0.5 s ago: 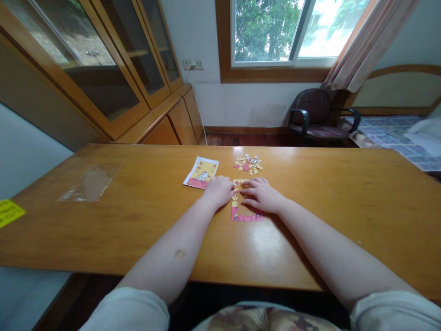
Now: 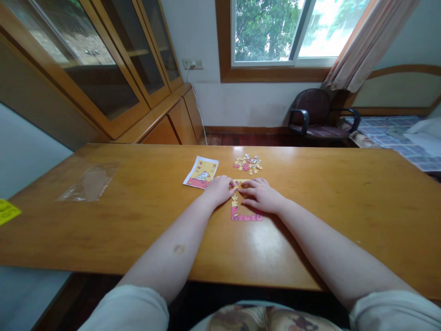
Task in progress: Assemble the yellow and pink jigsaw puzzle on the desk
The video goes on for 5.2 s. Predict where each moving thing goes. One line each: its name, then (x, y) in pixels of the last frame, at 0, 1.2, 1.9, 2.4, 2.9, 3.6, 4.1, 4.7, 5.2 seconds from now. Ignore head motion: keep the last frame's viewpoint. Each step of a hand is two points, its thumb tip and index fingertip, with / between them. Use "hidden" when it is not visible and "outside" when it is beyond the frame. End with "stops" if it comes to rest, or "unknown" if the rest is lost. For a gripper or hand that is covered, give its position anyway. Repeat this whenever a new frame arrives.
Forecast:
small yellow jigsaw piece: hidden hidden hidden hidden hidden (261, 179) (261, 179) (245, 184) (236, 187)
left hand: (232, 189)/(234, 188) (232, 185)/(236, 183) (230, 186)/(236, 187) (231, 190)/(236, 191) (232, 191)/(234, 192) (231, 190)/(232, 192) (226, 180)/(227, 183) (230, 180)/(231, 182) (230, 182)/(231, 184)
right hand: (242, 203)/(238, 193) (242, 203)/(237, 190) (241, 204)/(237, 189) (243, 197)/(240, 191) (245, 194)/(242, 190) (272, 174)/(267, 174) (263, 180)/(263, 181) (248, 184)/(246, 184) (237, 190)/(238, 186)

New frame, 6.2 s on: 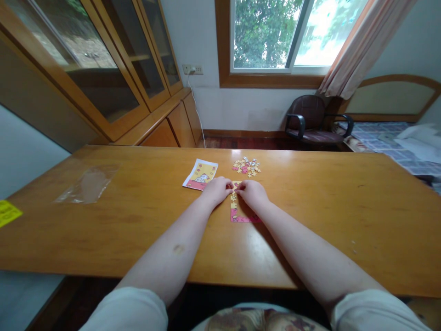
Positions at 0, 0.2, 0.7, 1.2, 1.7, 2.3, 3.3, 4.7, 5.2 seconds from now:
small yellow jigsaw piece: (244, 196) (244, 196) (244, 196) (244, 196) (244, 196) (244, 196) (244, 196) (234, 194) (234, 194)
left hand: (232, 191)/(232, 189) (232, 190)/(232, 189) (231, 199)/(229, 198) (230, 199)/(230, 198) (230, 199)/(231, 199) (230, 197)/(231, 196) (231, 192)/(235, 191) stops
right hand: (237, 191)/(238, 191) (240, 189)/(239, 190) (237, 198)/(235, 199) (237, 200)/(236, 199) (238, 198)/(237, 197) (238, 196)/(237, 196) (251, 188)/(249, 188) (236, 201)/(235, 201) (234, 199)/(234, 202)

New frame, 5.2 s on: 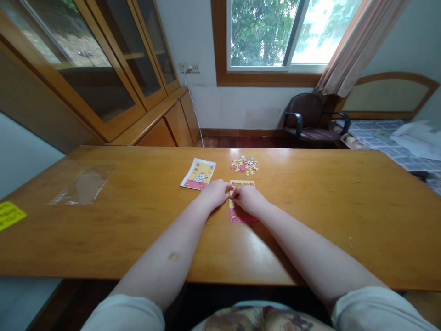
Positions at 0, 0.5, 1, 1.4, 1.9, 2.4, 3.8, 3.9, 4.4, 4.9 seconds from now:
left hand: (228, 194)/(233, 189) (228, 192)/(230, 190) (230, 200)/(227, 198) (226, 188)/(225, 189) (228, 197)/(236, 190) (231, 196)/(239, 193) (230, 195)/(239, 194) (230, 195)/(238, 194) (231, 194)/(236, 195) (234, 213)/(233, 180)
right hand: (232, 198)/(232, 201) (241, 191)/(237, 193) (237, 198)/(238, 198) (239, 208)/(243, 208) (227, 227)/(232, 204) (226, 225)/(233, 205) (229, 221)/(232, 205) (229, 223)/(230, 209) (232, 217)/(229, 212) (250, 210)/(251, 180)

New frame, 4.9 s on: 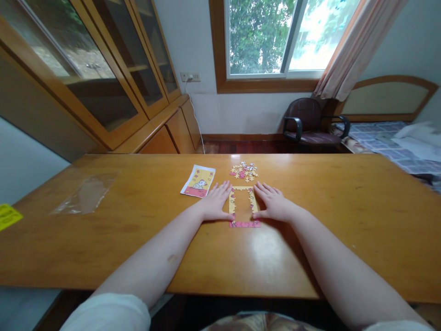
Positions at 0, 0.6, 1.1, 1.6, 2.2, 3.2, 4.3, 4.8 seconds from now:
yellow and pink jigsaw border: (243, 207) (243, 206) (242, 206) (243, 207) (243, 206) (253, 206) stops
left hand: (234, 221)/(233, 186) (236, 224)/(236, 189) (235, 216)/(233, 186) (235, 212)/(232, 185) (234, 208)/(230, 185) (246, 208)/(243, 189) (240, 193)/(239, 186) (238, 181)/(242, 174)
right hand: (250, 217)/(251, 187) (253, 227)/(249, 189) (251, 219)/(250, 187) (249, 206)/(249, 186) (250, 206)/(250, 186) (260, 207)/(259, 188) (262, 198)/(262, 183) (253, 186)/(249, 178)

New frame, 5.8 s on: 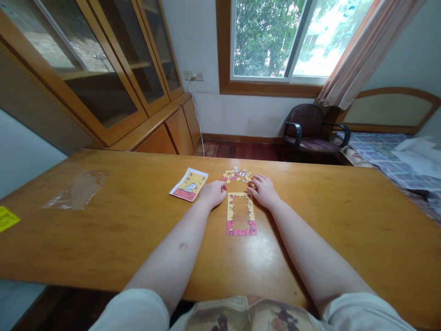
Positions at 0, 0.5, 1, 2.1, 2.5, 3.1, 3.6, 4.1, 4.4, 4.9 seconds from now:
left hand: (223, 189)/(226, 189) (221, 186)/(223, 179) (229, 188)/(230, 181) (224, 187)/(228, 189) (234, 190)/(234, 180) (235, 189)/(233, 179) (232, 187)/(229, 178) stops
right hand: (247, 188)/(247, 184) (245, 191)/(244, 184) (242, 192)/(242, 182) (256, 180)/(251, 178) (257, 181)/(252, 179) (259, 181)/(252, 179) (248, 182)/(247, 178) (254, 176)/(256, 175) (249, 179)/(250, 176) (243, 180)/(245, 173)

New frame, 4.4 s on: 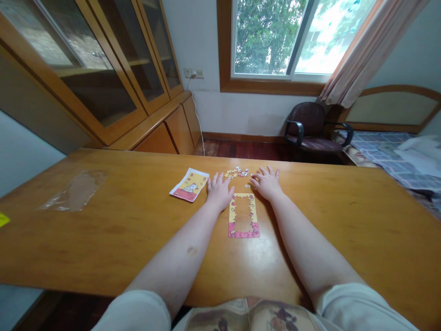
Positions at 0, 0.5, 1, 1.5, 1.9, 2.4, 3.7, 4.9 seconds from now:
right hand: (251, 179)/(252, 177) (245, 181)/(247, 173) (243, 181)/(244, 174) (249, 180)/(249, 179) (251, 180)/(252, 180) (237, 190)/(234, 185) (247, 177)/(248, 175) (241, 174)/(238, 169)

